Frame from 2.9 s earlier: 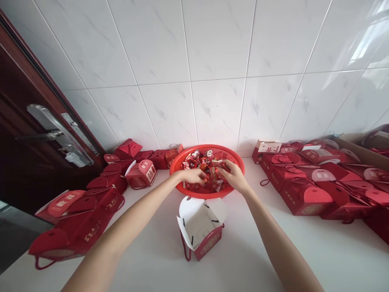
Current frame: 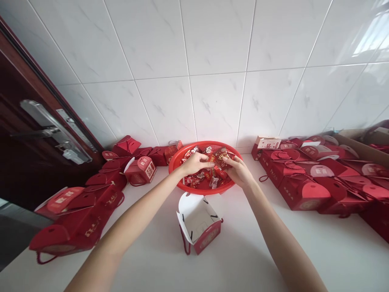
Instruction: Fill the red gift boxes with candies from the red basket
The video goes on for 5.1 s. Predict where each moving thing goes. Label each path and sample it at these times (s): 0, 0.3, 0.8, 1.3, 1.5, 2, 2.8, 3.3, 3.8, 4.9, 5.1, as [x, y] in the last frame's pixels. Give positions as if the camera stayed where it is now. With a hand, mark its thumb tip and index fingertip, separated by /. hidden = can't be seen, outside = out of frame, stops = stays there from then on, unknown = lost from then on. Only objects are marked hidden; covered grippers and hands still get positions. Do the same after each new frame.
handful of red and gold candy packets: [222, 159] [222, 159] [224, 159] [224, 159] [224, 160] [224, 159] [230, 155] stops
left hand: [217, 164]/[207, 169] [219, 168]/[209, 170] [200, 178]/[204, 176] [196, 175]/[201, 176] [192, 176]/[199, 177] [190, 189]/[199, 183] [218, 170]/[217, 167] [193, 158]/[197, 155] unknown
right hand: [223, 157]/[221, 154] [222, 157]/[223, 155] [224, 157]/[226, 154] [222, 158]/[224, 154] [222, 158]/[225, 156] [223, 158]/[225, 155] [230, 153]/[233, 151] stops

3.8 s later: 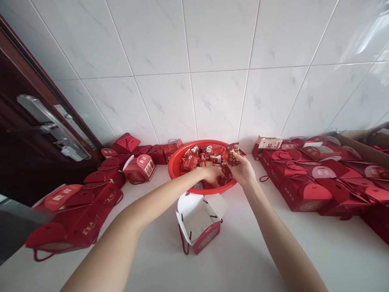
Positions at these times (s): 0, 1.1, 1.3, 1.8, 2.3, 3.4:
right hand: [231, 152]/[235, 150] [232, 152]/[236, 150] [232, 152]/[236, 151] [236, 152]/[240, 149] [237, 151]/[241, 151] [224, 156]/[228, 151]

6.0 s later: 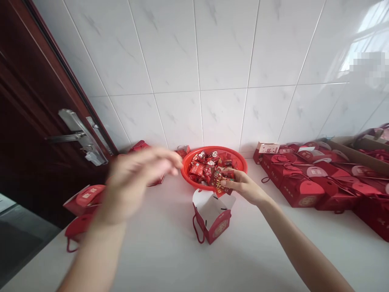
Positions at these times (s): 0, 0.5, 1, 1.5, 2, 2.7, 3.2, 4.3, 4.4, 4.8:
red gift box with cord handles: [212, 217] [215, 219] [215, 221] [216, 224] [218, 228] [216, 225] stops
handful of red and gold candy packets: [221, 180] [218, 197] [217, 203] [220, 209] [219, 227] stops
small bunch of red and white wrapped candies: hidden hidden hidden hidden hidden hidden [230, 159] [238, 154] stops
left hand: [179, 164]/[183, 160] [214, 224]/[207, 205] [211, 234]/[206, 196] [212, 240]/[208, 194] [212, 234]/[212, 193] [221, 175]/[221, 169] [212, 168]/[218, 164] [220, 178]/[222, 174] [218, 177]/[221, 175] [211, 168]/[219, 167]
right hand: [220, 181]/[218, 176] [215, 198]/[214, 194] [213, 207]/[217, 204] [214, 201]/[214, 196] [218, 214]/[209, 208] [234, 153]/[234, 153] [231, 158]/[231, 157] [235, 151]/[239, 154] stops

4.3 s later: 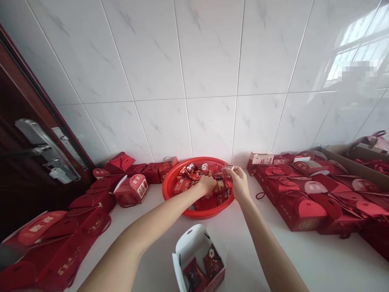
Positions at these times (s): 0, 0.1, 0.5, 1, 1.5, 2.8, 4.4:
left hand: [210, 196]/[213, 191] [208, 196]/[212, 192] [200, 185]/[209, 183] [217, 183]/[221, 181] [208, 180]/[216, 179] [212, 180]/[212, 174] [195, 209]/[198, 206]

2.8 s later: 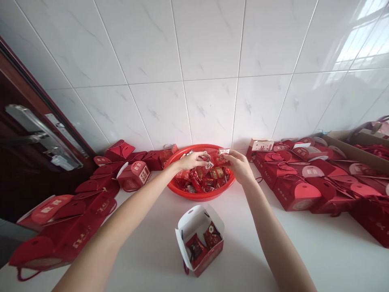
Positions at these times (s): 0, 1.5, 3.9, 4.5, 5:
red gift box with cord handles: [201, 242] [201, 242] [202, 250] [206, 252] [208, 246]
small bunch of red and white wrapped candies: [223, 157] [221, 156] [205, 241] [206, 247] [208, 247]
left hand: [211, 166]/[211, 160] [195, 192]/[197, 190] [179, 265]/[197, 237] [184, 269]/[205, 237] [187, 265]/[205, 235]
right hand: [222, 155]/[222, 154] [222, 156]/[223, 154] [220, 237]/[204, 246] [215, 245]/[212, 249] [221, 232]/[219, 245]

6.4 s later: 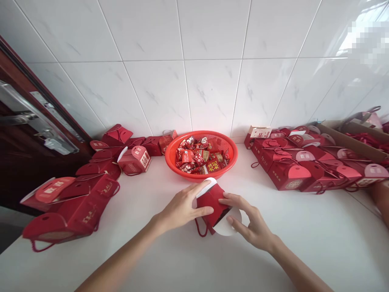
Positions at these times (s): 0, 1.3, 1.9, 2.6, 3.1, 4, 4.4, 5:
red gift box with cord handles: [216, 208] [219, 206] [219, 203] [222, 205] [227, 201] [234, 199] stops
left hand: [213, 209]/[212, 180] [217, 203]/[220, 191] [215, 197]/[215, 181] [202, 180]/[207, 174] [215, 181]/[222, 170] [231, 193]/[231, 171] [230, 193]/[234, 174] [235, 194]/[233, 169]
right hand: [228, 217]/[222, 198] [229, 191]/[227, 190] [232, 186]/[225, 172] [231, 187]/[223, 172] [232, 181]/[224, 169] [237, 180]/[225, 170] [239, 181]/[227, 176] [239, 176]/[230, 170]

